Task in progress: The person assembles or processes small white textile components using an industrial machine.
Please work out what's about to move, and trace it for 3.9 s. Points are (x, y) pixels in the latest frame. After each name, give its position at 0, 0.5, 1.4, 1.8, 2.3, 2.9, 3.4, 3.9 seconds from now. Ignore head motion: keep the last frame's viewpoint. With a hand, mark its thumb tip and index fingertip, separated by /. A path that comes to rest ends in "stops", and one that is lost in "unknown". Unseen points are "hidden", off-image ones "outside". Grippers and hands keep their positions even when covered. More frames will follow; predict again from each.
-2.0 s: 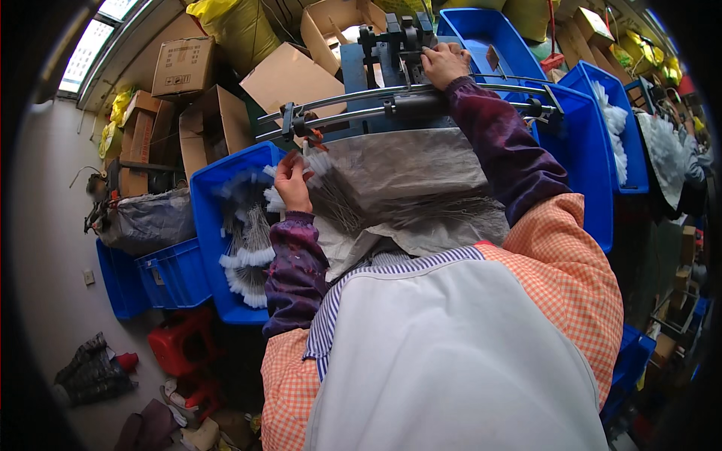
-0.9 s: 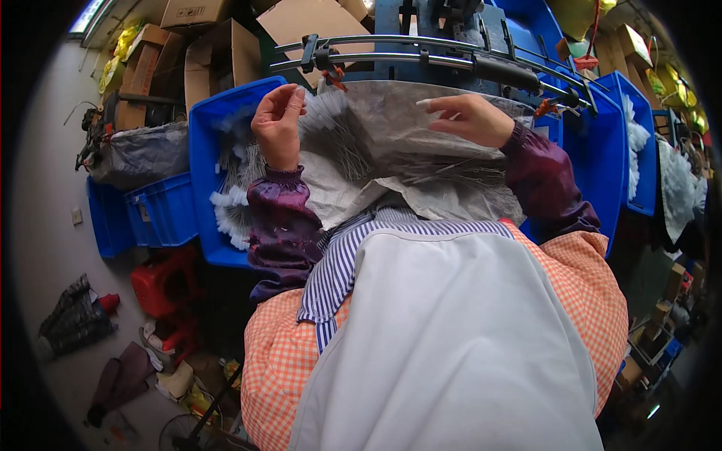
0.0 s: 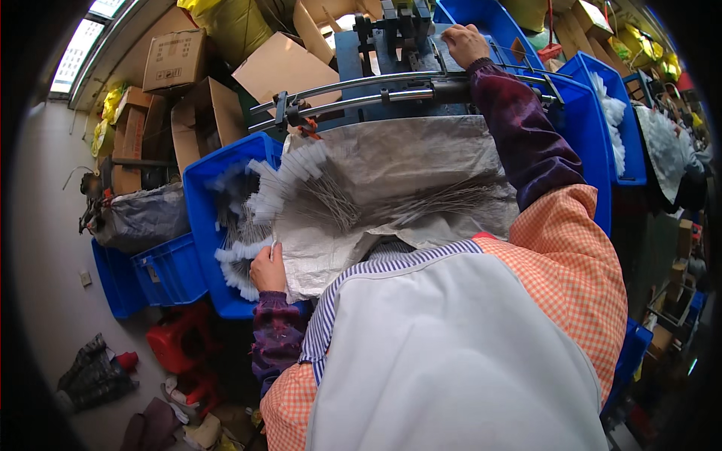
sliding metal carriage with black sleeve: (455, 90) (455, 90) (456, 91) (453, 93) (416, 95) (436, 93) (413, 96) (455, 92)
white-tipped wire brush: (439, 34) (436, 35) (442, 39) (438, 42) (432, 43) (424, 45) (440, 43) (455, 43)
white-tipped wire brush: hidden hidden hidden (291, 138) (280, 117) (315, 117) (320, 122) (335, 117)
left hand: (279, 244)/(273, 253) (285, 259)/(277, 259) (320, 154)/(302, 133) (295, 137)/(288, 130) (285, 119)/(277, 111) (314, 114)/(309, 107) (318, 115)/(313, 108) (327, 106)/(322, 97)
right hand: (444, 36)/(446, 34) (444, 37)/(444, 34) (449, 40)/(451, 37) (446, 44)/(448, 40) (418, 45)/(419, 38) (434, 46)/(434, 40) (418, 46)/(420, 40) (457, 38)/(457, 38)

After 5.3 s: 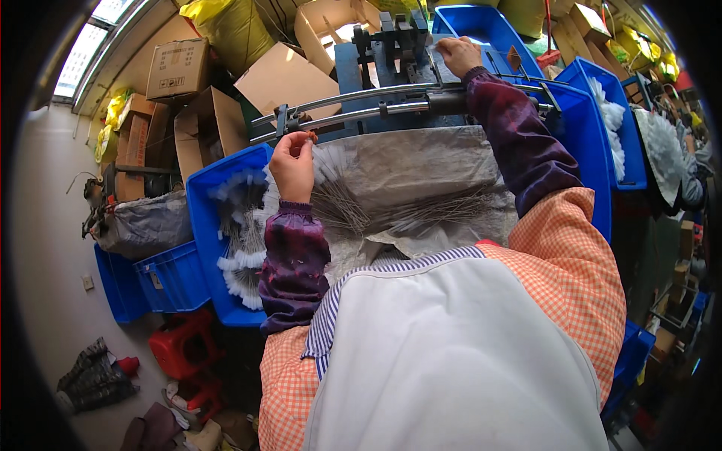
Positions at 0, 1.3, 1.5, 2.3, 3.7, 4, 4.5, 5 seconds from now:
sliding metal carriage with black sleeve: (451, 101) (413, 105) (412, 105) (454, 102) (454, 102) (454, 101) (412, 106) (451, 101)
white-tipped wire brush: (432, 43) hidden hidden (456, 51) hidden hidden hidden hidden
white-tipped wire brush: (314, 149) (305, 139) (310, 137) (331, 133) (436, 48) (439, 51) (445, 51) (451, 51)
white-tipped wire brush: hidden hidden hidden hidden (266, 152) (257, 149) (274, 140) (295, 138)
left hand: (308, 141)/(307, 138) (294, 130)/(288, 125) (300, 127)/(293, 122) (315, 123)/(309, 113) (275, 150)/(266, 141) (270, 145)/(257, 142) (269, 131)/(258, 126) (281, 130)/(273, 121)
right hand: (438, 49)/(437, 45) (414, 56)/(417, 52) (414, 56)/(416, 51) (458, 49)/(458, 47) (442, 49)/(441, 44) (447, 55)/(452, 49) (414, 57)/(416, 50) (451, 47)/(452, 45)

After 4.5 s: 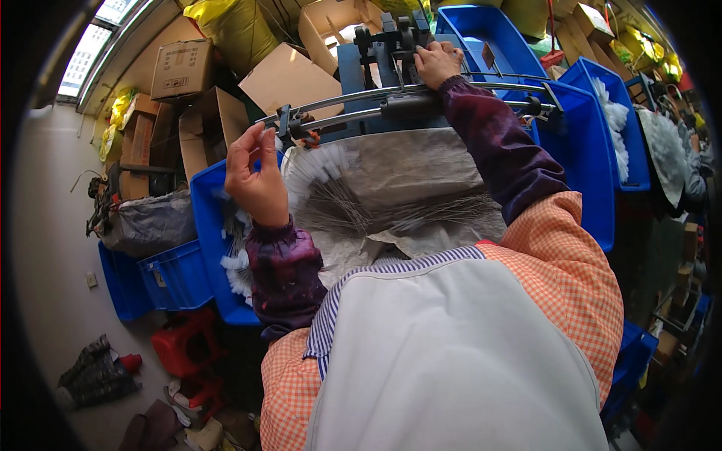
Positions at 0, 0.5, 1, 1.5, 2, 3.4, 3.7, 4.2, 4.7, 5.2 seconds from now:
sliding metal carriage with black sleeve: (414, 106) (452, 101) (452, 101) (452, 101) (452, 101) (415, 105) (412, 104) (440, 102) (457, 103) (457, 103)
white-tipped wire brush: (447, 51) (453, 52) (430, 112) hidden hidden hidden hidden hidden hidden hidden
white-tipped wire brush: (275, 140) (296, 138) (402, 122) (436, 46) (434, 46) hidden hidden (426, 56) (465, 50) hidden
white-tipped wire brush: hidden hidden hidden hidden (294, 151) (296, 149) (316, 149) (309, 144) (359, 138) (441, 55)
left hand: (270, 132)/(260, 126) (282, 130)/(275, 121) (387, 118)/(385, 111) (318, 166)/(310, 161) (286, 147)/(286, 142) (285, 140)/(284, 135) (306, 137)/(304, 131) (295, 135)/(291, 127) (344, 125)/(339, 119) (331, 146)/(314, 136)
right hand: (416, 57)/(419, 51) (453, 47)/(454, 45) (441, 116)/(431, 114) (442, 49)/(440, 46) (440, 48)/(439, 45) (416, 56)/(419, 53) (414, 56)/(417, 50) (439, 56)/(440, 48) (469, 58)/(468, 57) (445, 58)/(443, 54)

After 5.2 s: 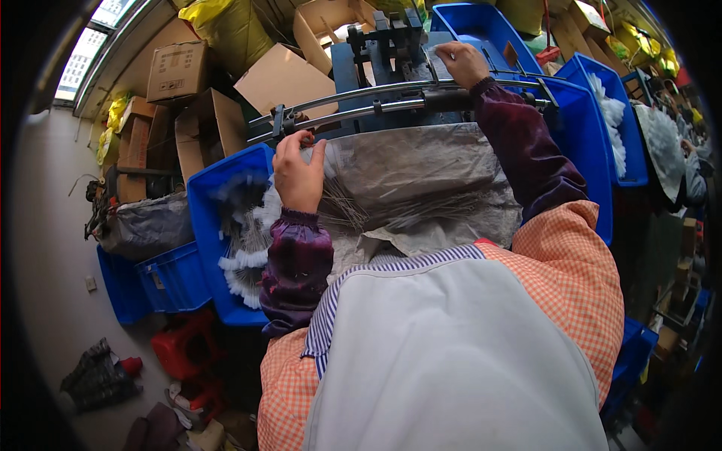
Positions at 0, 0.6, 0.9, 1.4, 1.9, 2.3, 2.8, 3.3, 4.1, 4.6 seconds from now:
sliding metal carriage with black sleeve: (449, 99) (449, 99) (449, 99) (446, 97) (405, 104) (427, 99) (445, 97) stops
white-tipped wire brush: (431, 52) (424, 44) (425, 44) (429, 48) (421, 51) (414, 54) (448, 47) (421, 112) hidden hidden
white-tipped wire brush: hidden hidden (265, 162) (274, 171) (277, 157) (277, 154) (323, 137) (386, 127) (427, 45) (430, 46)
left hand: (322, 147)/(306, 137) (274, 176)/(272, 173) (264, 164)/(261, 154) (266, 162)/(264, 160) (267, 149)/(265, 144) (264, 146)/(261, 141) (310, 126)/(310, 121) (373, 119)/(371, 115) (315, 162)/(313, 156) (314, 165)/(313, 156)
right hand: (435, 55)/(434, 51) (431, 46)/(430, 43) (430, 46)/(428, 42) (441, 52)/(445, 45) (407, 55)/(409, 48) (426, 54)/(427, 45) (453, 43)/(452, 44) (434, 115)/(423, 115) (433, 45)/(430, 43) (437, 49)/(440, 44)

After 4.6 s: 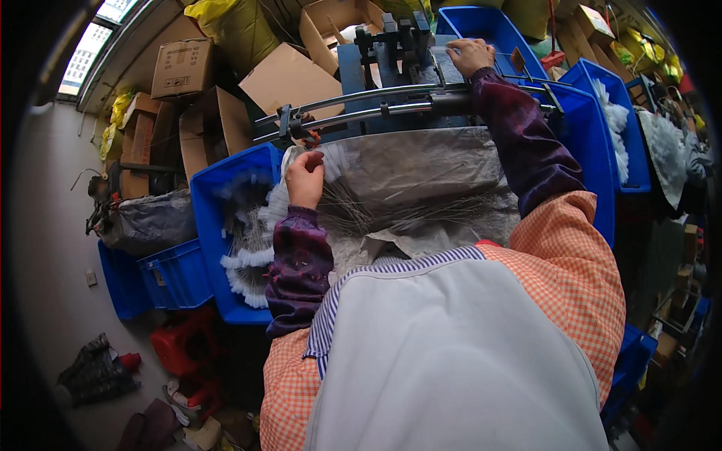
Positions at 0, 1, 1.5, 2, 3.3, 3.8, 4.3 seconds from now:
sliding metal carriage with black sleeve: (455, 101) (421, 105) (453, 101) (453, 101) (453, 101) (453, 101) (431, 103)
white-tipped wire brush: hidden (306, 152) (281, 144) (401, 125) (433, 47) (437, 50) hidden
left hand: (321, 164)/(320, 155) (299, 144)/(296, 138) (272, 136)/(268, 131) (383, 121)/(379, 111) (329, 155)/(319, 145) (326, 154)/(321, 146) (322, 151)/(318, 143)
right hand: (447, 53)/(450, 47) (423, 58)/(424, 51) (457, 48)/(457, 45) (422, 124)/(409, 125) (440, 49)/(438, 46) (444, 51)/(446, 46) (430, 56)/(433, 49)

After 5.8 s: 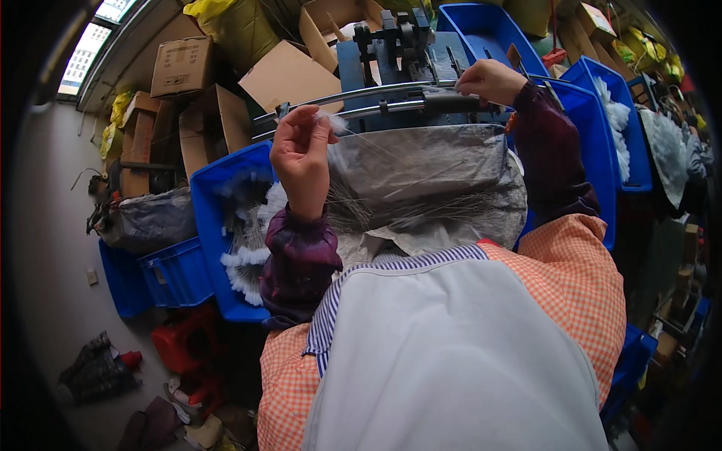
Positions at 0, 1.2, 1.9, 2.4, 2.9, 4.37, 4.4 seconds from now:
sliding metal carriage with black sleeve: (451, 103) (451, 103) (451, 103) (447, 99) (413, 104) (452, 95) (452, 95)
white-tipped wire brush: (335, 123) (428, 42) (428, 42) (432, 48) hidden hidden hidden
white-tipped wire brush: hidden hidden hidden hidden (327, 147) (403, 114) (408, 98)
left hand: (325, 120)/(317, 109) (337, 158)/(334, 151) (337, 158)/(334, 151) (336, 157)/(333, 151) (322, 144)/(320, 138) (394, 119)/(390, 112) (384, 120)/(377, 113)
right hand: (459, 85)/(457, 85) (434, 46)/(435, 43) (434, 47)/(431, 43) (443, 53)/(447, 46) (415, 54)/(418, 51) (417, 121)/(409, 121) (423, 102)/(416, 100)

